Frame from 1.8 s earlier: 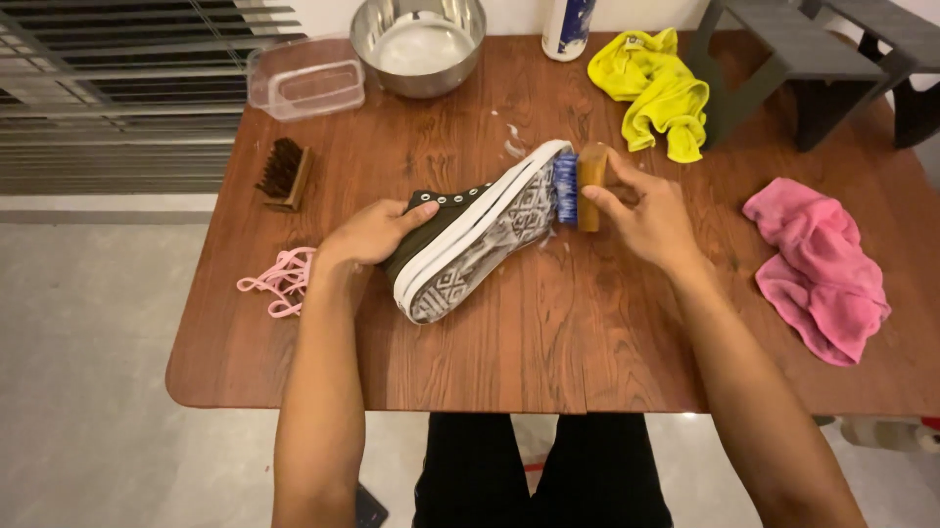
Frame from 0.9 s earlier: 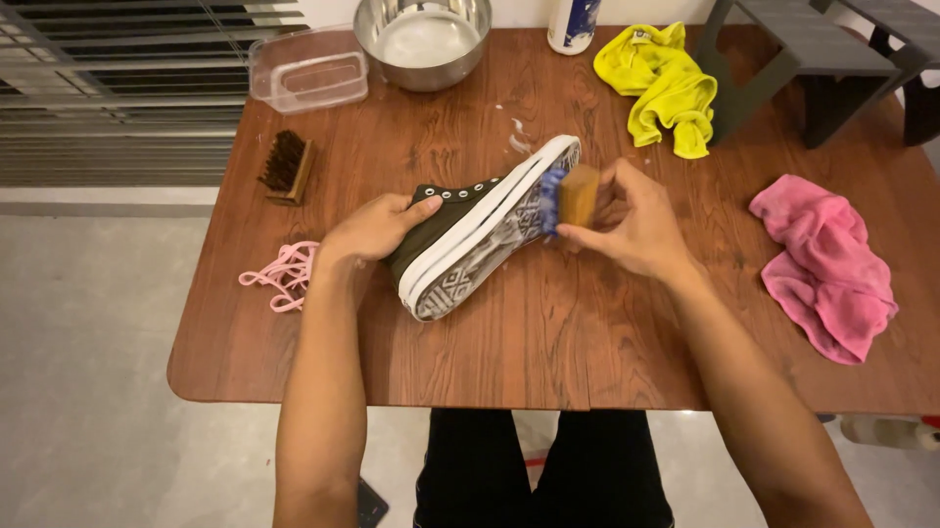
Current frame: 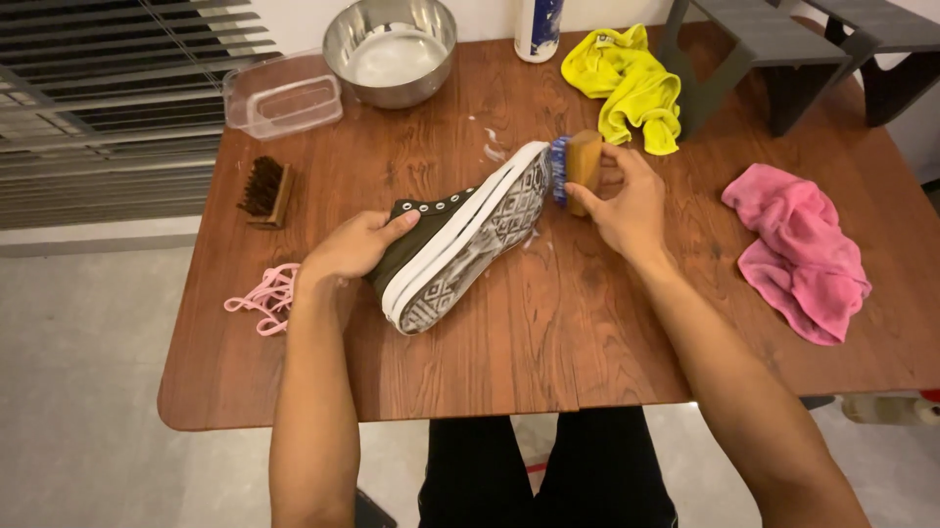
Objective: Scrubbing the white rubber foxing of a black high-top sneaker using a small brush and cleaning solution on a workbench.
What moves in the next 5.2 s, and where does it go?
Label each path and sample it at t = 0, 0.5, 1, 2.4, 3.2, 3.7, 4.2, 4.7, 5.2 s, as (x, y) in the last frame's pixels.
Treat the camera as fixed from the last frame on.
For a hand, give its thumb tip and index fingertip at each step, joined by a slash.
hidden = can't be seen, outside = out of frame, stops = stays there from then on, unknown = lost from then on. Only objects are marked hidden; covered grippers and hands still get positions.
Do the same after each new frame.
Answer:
black high-top sneaker: (460, 238) (460, 237) (459, 237) (465, 236) (469, 225) stops
wooden brush with blue bristles: (576, 172) (565, 171) (561, 175) (579, 162) (584, 160) (578, 165) (569, 175) (558, 194) (521, 220)
left hand: (426, 214)/(411, 251) (424, 218)/(409, 253) (425, 218)/(409, 254) (432, 214)/(420, 251) (432, 192)/(424, 228) (432, 193)/(428, 220) (436, 195)/(425, 227) stops
right hand: (564, 191)/(593, 151) (554, 198)/(587, 161) (556, 202)/(585, 163) (573, 177)/(603, 137) (582, 171)/(606, 136) (573, 179)/(597, 143) (561, 198)/(596, 163) (548, 212)/(587, 180) (512, 253)/(548, 213)

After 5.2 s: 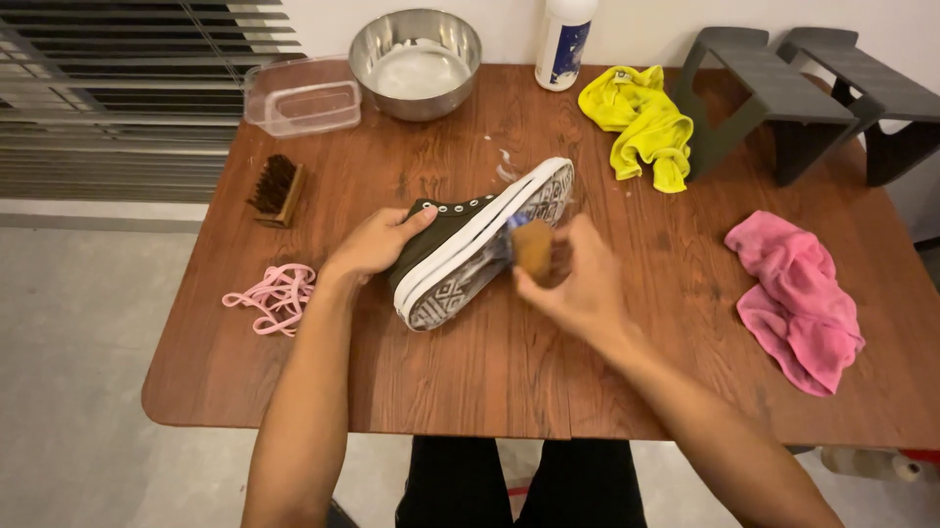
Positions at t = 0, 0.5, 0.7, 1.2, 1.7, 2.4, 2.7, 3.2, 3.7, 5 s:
wooden brush with blue bristles: (529, 245) (523, 246) (565, 219) (541, 228) (531, 241) (570, 198) (564, 207) (488, 284) (517, 236) (517, 238)
right hand: (517, 277)/(555, 241) (523, 270)/(552, 229) (562, 231)/(597, 204) (551, 247)/(565, 230) (534, 253)/(548, 249) (567, 223)/(604, 194) (566, 232)/(585, 203) (488, 310)/(499, 321) (509, 253)/(516, 259) (524, 261)/(520, 226)

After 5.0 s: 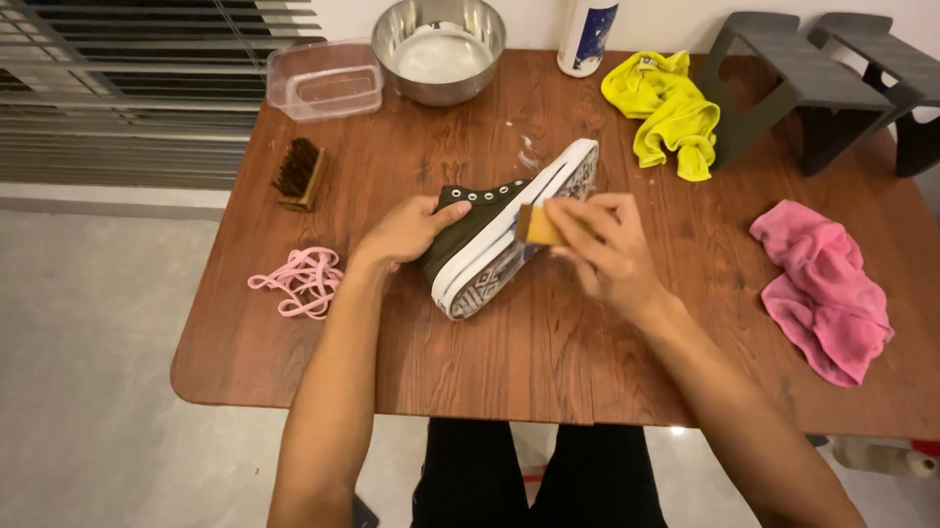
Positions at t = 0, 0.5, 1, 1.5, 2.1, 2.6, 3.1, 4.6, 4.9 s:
black high-top sneaker: (504, 229) (505, 226) (505, 231) (504, 229) (504, 232) (509, 233) (511, 232) (522, 227) (524, 228)
wooden brush with blue bristles: (545, 223) (562, 190) (584, 181) (582, 177) (547, 211) (580, 159) (582, 158) (631, 138) (630, 141)
left hand: (472, 204)/(460, 229) (475, 205)/(460, 229) (478, 205)/(459, 229) (483, 205)/(460, 230) (482, 208)/(461, 233) (485, 209)/(465, 233) (485, 212)/(468, 231) (494, 214)/(476, 227) (497, 213)/(479, 227)
right hand: (551, 247)/(548, 211) (573, 215)/(573, 181) (581, 206)/(596, 153) (564, 197)/(573, 150) (523, 234)/(529, 208) (559, 174)/(557, 144) (569, 170)/(569, 143) (657, 108)/(655, 98) (655, 110)/(651, 101)

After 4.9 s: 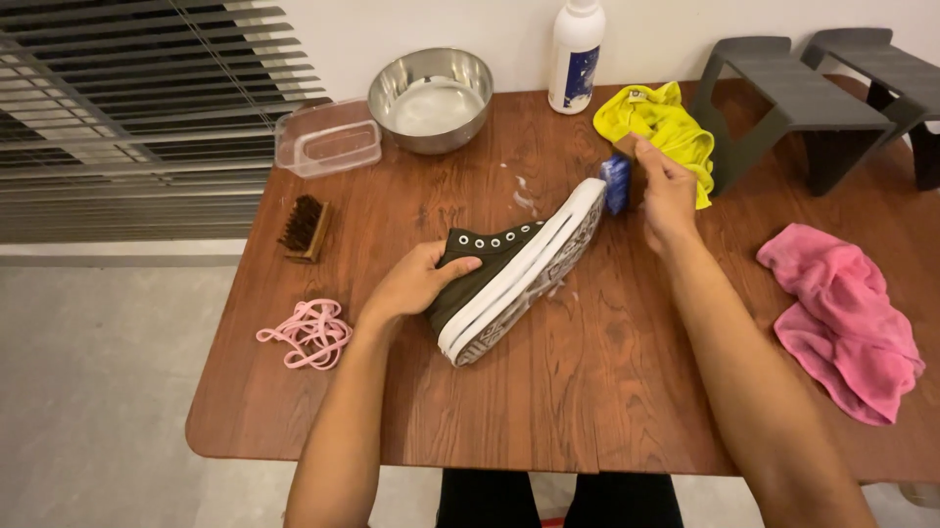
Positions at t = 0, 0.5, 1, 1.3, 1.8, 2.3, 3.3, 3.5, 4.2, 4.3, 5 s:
wooden brush with blue bristles: (621, 173) (592, 184) (453, 336) (480, 315) (549, 256) (612, 229) (635, 196) (627, 200) (637, 200) (643, 198) (633, 205)
right hand: (643, 143)/(639, 133) (581, 188)/(585, 156) (430, 378)/(417, 350) (451, 357)/(439, 326) (538, 277)/(537, 238) (588, 262)/(649, 171) (606, 239)/(664, 163) (600, 246)/(648, 164) (613, 239)/(652, 173) (626, 245)/(644, 182) (634, 249)/(625, 191)

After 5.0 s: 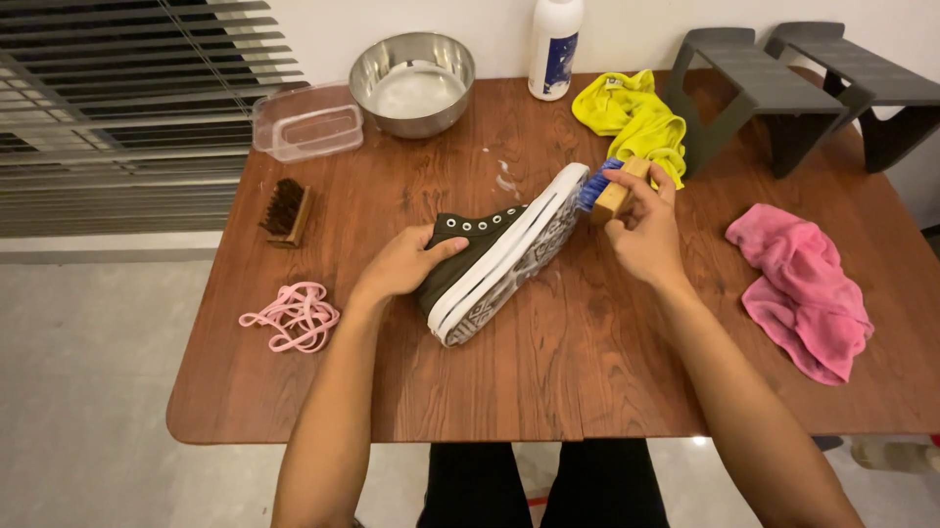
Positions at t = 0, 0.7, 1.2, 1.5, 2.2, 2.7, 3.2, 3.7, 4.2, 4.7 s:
wooden brush with blue bristles: (613, 188) (622, 173) (618, 175) (606, 179) (611, 195) (554, 252) (601, 188) (619, 187) (612, 210) (580, 237)
right hand: (614, 230)/(605, 174) (602, 200)/(646, 153) (590, 204)/(648, 182) (584, 208)/(637, 202) (579, 225)/(638, 232) (527, 302)/(592, 293) (601, 217)/(651, 214) (597, 223)/(642, 205) (595, 242)/(644, 230) (564, 270)/(615, 266)

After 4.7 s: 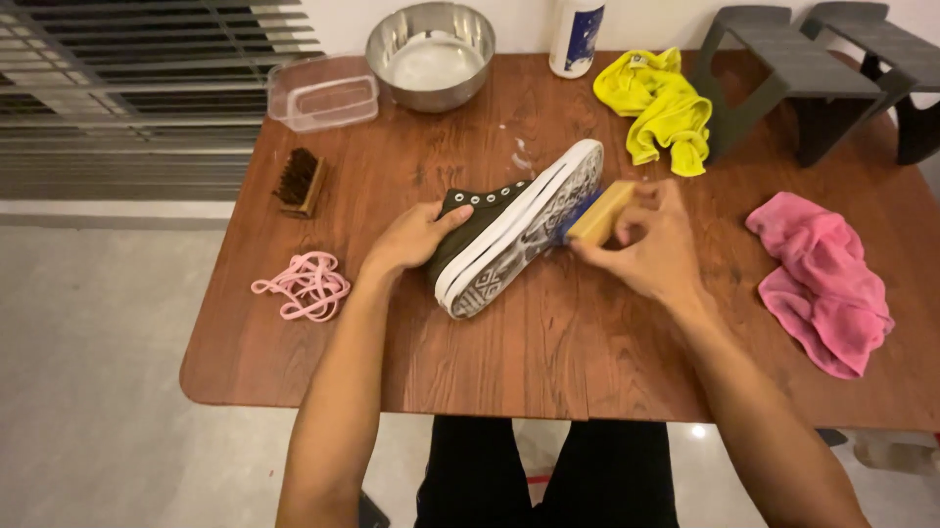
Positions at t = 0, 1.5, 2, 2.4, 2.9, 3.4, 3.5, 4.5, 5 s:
wooden brush with blue bristles: (595, 216) (485, 311) (540, 283) (522, 294) (491, 312) (504, 299) (511, 296) (628, 169) (554, 234)
right hand: (576, 249)/(629, 246) (467, 364)/(523, 347) (514, 329)/(572, 316) (495, 338)/(555, 326) (468, 361)/(521, 351) (480, 346)/(536, 344) (482, 348)/(538, 343) (602, 209)/(663, 203) (533, 281)/(588, 256)

